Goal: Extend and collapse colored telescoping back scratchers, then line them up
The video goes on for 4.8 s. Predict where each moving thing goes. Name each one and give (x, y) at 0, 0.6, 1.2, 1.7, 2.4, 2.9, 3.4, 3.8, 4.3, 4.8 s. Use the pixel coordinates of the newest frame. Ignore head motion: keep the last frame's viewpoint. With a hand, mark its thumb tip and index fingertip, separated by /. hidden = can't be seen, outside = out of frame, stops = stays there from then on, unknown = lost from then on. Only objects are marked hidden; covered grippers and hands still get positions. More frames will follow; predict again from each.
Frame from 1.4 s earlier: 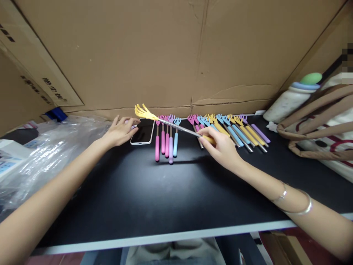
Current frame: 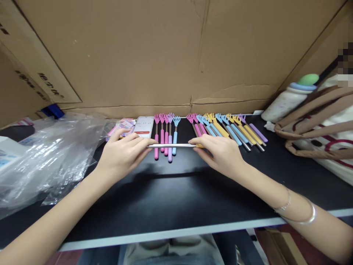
left hand: (150, 148)/(154, 142) (150, 150)/(155, 145) (146, 148)/(147, 145) (142, 148)/(143, 145) (144, 147)/(145, 144) (144, 146)/(145, 144) (145, 147)/(146, 146) (145, 147)/(147, 146) (144, 147)/(145, 146) (143, 147)/(143, 146)
right hand: (196, 147)/(191, 144) (197, 148)/(196, 145) (203, 147)/(206, 146) (212, 147)/(213, 148) (207, 144)/(210, 142) (204, 145)/(205, 142) (203, 146)/(204, 142) (203, 145)/(205, 141) (203, 146)/(206, 143) (202, 147)/(206, 144)

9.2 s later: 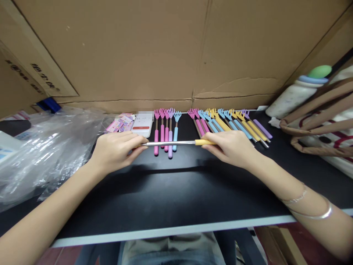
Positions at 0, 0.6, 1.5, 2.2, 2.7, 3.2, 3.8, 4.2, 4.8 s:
yellow telescoping back scratcher: (173, 143) (173, 143) (174, 144) (174, 144) (175, 144) (174, 146) (174, 151) (173, 154) (174, 158)
left hand: (143, 145)/(143, 144) (145, 144)/(144, 143) (146, 145)/(144, 143) (146, 146)/(144, 145) (146, 145)/(145, 144) (148, 147)/(147, 143) (152, 150)/(152, 146) (154, 152)/(156, 148) (159, 155)/(158, 152)
right hand: (202, 145)/(205, 143) (201, 146)/(205, 143) (202, 146)/(205, 144) (202, 146)/(206, 144) (202, 146)/(205, 143) (200, 148)/(203, 147) (196, 153)/(199, 158) (194, 156)/(197, 165) (191, 158)/(195, 167)

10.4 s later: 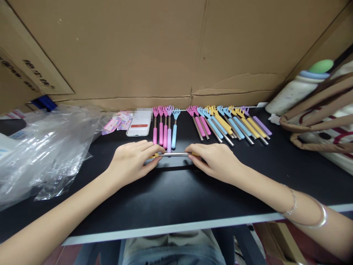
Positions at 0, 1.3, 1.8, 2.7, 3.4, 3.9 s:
left hand: (160, 155)/(161, 153) (160, 156)/(162, 153) (161, 156)/(162, 153) (160, 158)/(156, 156) (158, 158)/(156, 156) (156, 158)/(154, 157)
right hand: (191, 156)/(189, 155) (190, 157)/(190, 156) (190, 157)/(190, 156) (191, 158)/(193, 157) (193, 156)/(197, 158) (203, 154)/(206, 158)

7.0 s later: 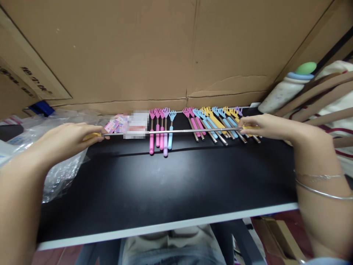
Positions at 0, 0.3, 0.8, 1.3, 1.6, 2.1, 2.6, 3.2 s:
yellow telescoping back scratcher: (174, 132) (171, 126) (171, 129) (173, 130) (171, 124) (170, 112) (170, 112) (168, 115)
left hand: (101, 137)/(103, 134) (96, 133)/(100, 130) (101, 135)/(103, 132) (102, 136)/(103, 134) (99, 134)/(96, 132) (82, 119)/(83, 117) (80, 117)/(84, 112) (74, 113)/(80, 109)

